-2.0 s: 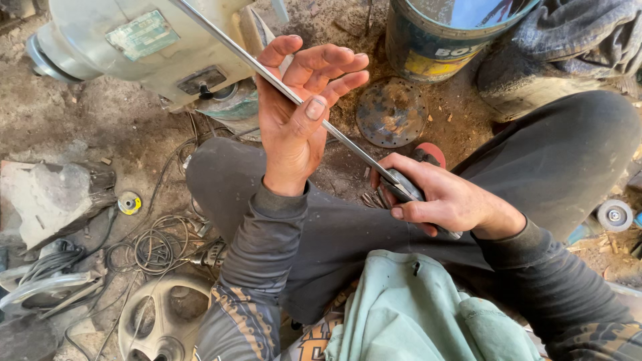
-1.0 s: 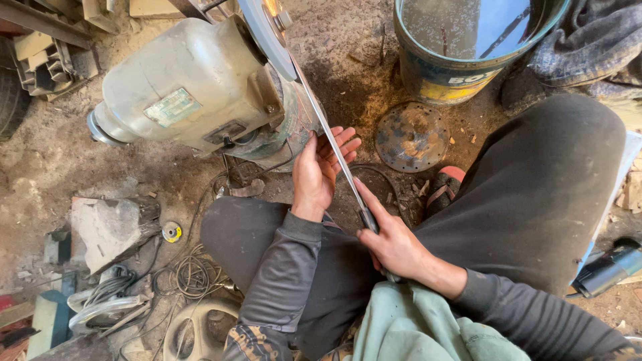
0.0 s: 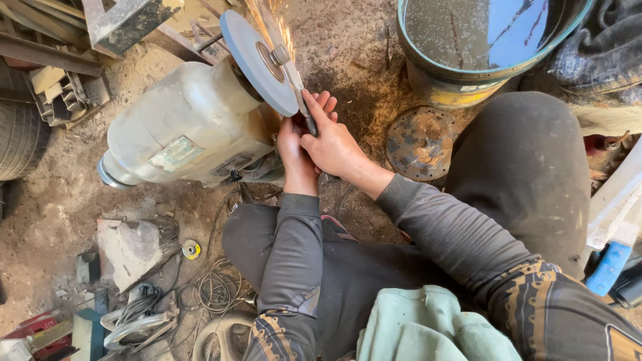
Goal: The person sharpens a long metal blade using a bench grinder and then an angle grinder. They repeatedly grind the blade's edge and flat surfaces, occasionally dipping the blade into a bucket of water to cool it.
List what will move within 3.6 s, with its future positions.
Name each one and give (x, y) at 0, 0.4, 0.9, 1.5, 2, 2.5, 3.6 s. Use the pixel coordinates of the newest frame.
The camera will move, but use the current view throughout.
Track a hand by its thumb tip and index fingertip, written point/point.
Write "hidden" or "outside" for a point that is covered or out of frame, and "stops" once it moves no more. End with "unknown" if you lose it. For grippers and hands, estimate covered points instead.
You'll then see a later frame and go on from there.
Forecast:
long blade with black handle: (291, 72) (291, 72) (291, 90) (315, 158) (398, 243) (314, 167) (302, 107)
left hand: (288, 109)/(312, 95) (287, 108)/(313, 93) (281, 113)/(313, 103) (285, 133)/(319, 124) (282, 179)/(289, 169) (275, 308)/(263, 283) (350, 171)/(364, 186)
right hand: (307, 138)/(307, 86) (305, 140)/(307, 85) (314, 170)/(313, 112) (351, 266)/(346, 204) (549, 355)/(483, 307) outside/(377, 11) (270, 25)/(267, 15)

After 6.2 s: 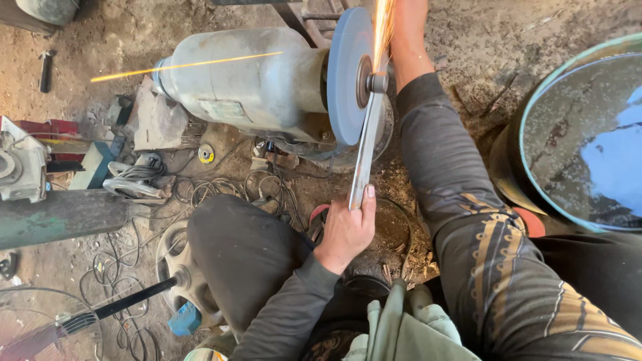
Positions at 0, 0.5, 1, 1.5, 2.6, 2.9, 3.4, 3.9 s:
long blade with black handle: (375, 105) (377, 166) (375, 168) (369, 141) (402, 90) (389, 106) (375, 170) (360, 165)
left hand: (373, 193)/(372, 202) (358, 284)/(354, 285) (357, 302)/(355, 296) (359, 254)/(356, 261) (390, 168)/(382, 182) (376, 203)/(375, 215) (362, 307)/(361, 301) (343, 291)/(346, 299)
right hand: outside (411, 54)/(413, 35) (413, 59)/(420, 34) (404, 28)/(408, 8) (436, 1)/(426, 7) outside (416, 46)/(418, 19) (397, 52)/(403, 29)

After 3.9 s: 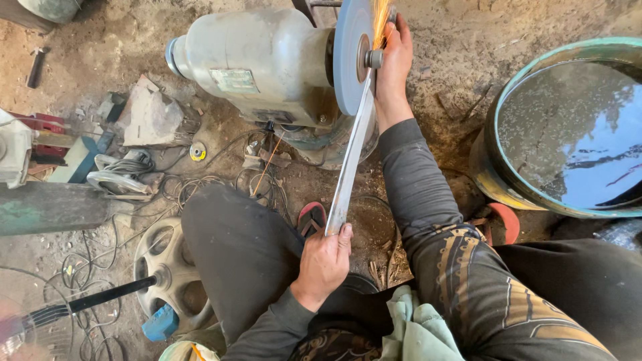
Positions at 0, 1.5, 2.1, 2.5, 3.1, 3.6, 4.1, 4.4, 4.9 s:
long blade with black handle: (361, 120) (387, 63) (419, 157) (504, 273) (365, 291) (334, 213) (341, 124) (347, 102) (340, 109)
left hand: (350, 228)/(350, 240) (389, 121)/(381, 138) (367, 255)/(361, 262) (406, 222)/(423, 235) (367, 174)/(388, 184) (346, 154)/(368, 157) (336, 143)/(361, 141) (332, 142)/(360, 142) (328, 136)/(355, 133)
right hand: (393, 29)/(396, 13) outside (486, 63)/(475, 64) unknown

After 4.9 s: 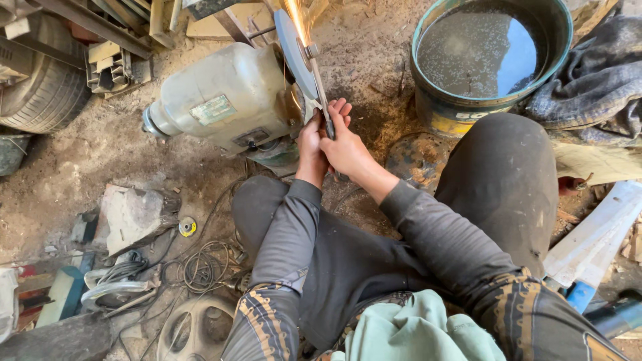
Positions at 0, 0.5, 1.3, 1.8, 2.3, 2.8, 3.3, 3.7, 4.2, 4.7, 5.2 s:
long blade with black handle: (316, 75) (335, 129) (372, 188) (331, 139) (325, 83) (325, 91) (342, 156) (381, 193) (402, 156) (398, 156) (392, 165)
left hand: (315, 109)/(334, 99) (324, 117)/(342, 110) (346, 142)/(366, 138) (323, 127)/(340, 119) (328, 110)/(342, 100) (322, 111)/(343, 101) (328, 126)/(347, 117) (344, 136)/(369, 130) (379, 119)/(418, 121) (386, 135)/(411, 141) (382, 145)/(400, 149)
right hand: (325, 142)/(332, 105) (350, 212)/(355, 167) (381, 267)/(384, 226) (336, 203)/(339, 160) (331, 132)/(339, 100) (331, 146)/(334, 110) (351, 229)/(354, 184) (393, 278)/(390, 234) (427, 248)/(414, 228) (429, 258)/(422, 251) (424, 262)/(415, 245)

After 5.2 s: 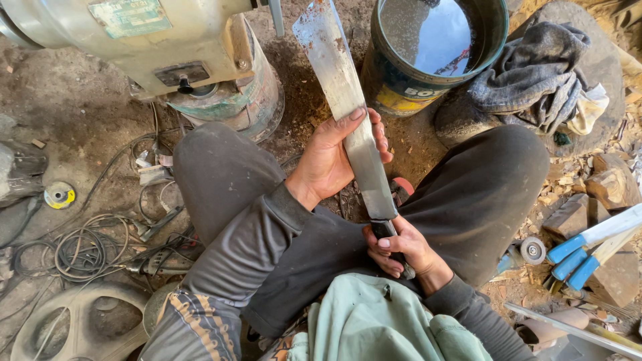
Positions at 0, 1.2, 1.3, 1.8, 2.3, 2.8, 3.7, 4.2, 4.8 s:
long blade with black handle: (359, 135) (303, 127) (301, 113) (285, 26) (295, 56) (349, 162) (491, 42) (565, 63) outside
grey rag: (530, 78) (530, 78) (530, 78) (530, 78) (530, 78) (530, 78) (530, 78) (530, 78) (603, 94)
left hand: (354, 110)/(374, 116) (282, 100)/(301, 96) (282, 95)/(300, 91) (275, 65)/(297, 59) (274, 60)/(295, 57) (247, 83)/(273, 80) (117, 14)/(102, 9) (299, 158)/(287, 156) (572, 145)/(630, 100)
right hand: (382, 242)/(371, 223) (307, 218)/(315, 165) (305, 206)/(313, 155) (289, 116)/(296, 72) (296, 145)/(308, 94) (345, 230)/(347, 179) (494, 54)/(494, 45) (545, 122)/(554, 120) outside

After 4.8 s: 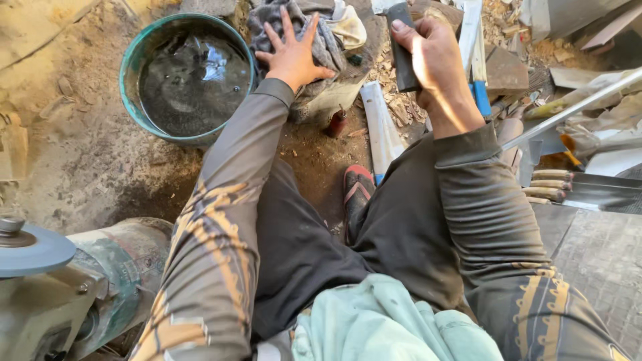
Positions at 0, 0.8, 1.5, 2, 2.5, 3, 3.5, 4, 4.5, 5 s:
long blade with black handle: (391, 8) (330, 43) (315, 66) stops
grey rag: (296, 35) (333, 215) (334, 196) (326, 200) (318, 204) (310, 209) stops
teal and black angle grinder: (404, 203) (404, 203) (404, 203) (404, 203) (404, 203) (404, 203) (437, 145) (289, 77) (190, 108) (244, 114)
left hand: (332, 74)/(315, 14) (338, 224)/(342, 207) (352, 177)/(338, 172) (278, 136)/(267, 136) (267, 108)/(256, 110) (297, 115)/(278, 120) (311, 115)/(292, 119) (376, 112)/(374, 74) (299, 117)/(302, 92) (313, 126)/(319, 106)
right hand: (396, 23)/(397, 36) (332, 67)/(332, 81) (381, 60)/(385, 55) (456, 176)/(461, 173) (466, 243)/(475, 240) (440, 180)/(446, 182) (457, 155)/(450, 161) (388, 81)/(396, 46) (401, 150)/(399, 136) (390, 161)/(411, 126)

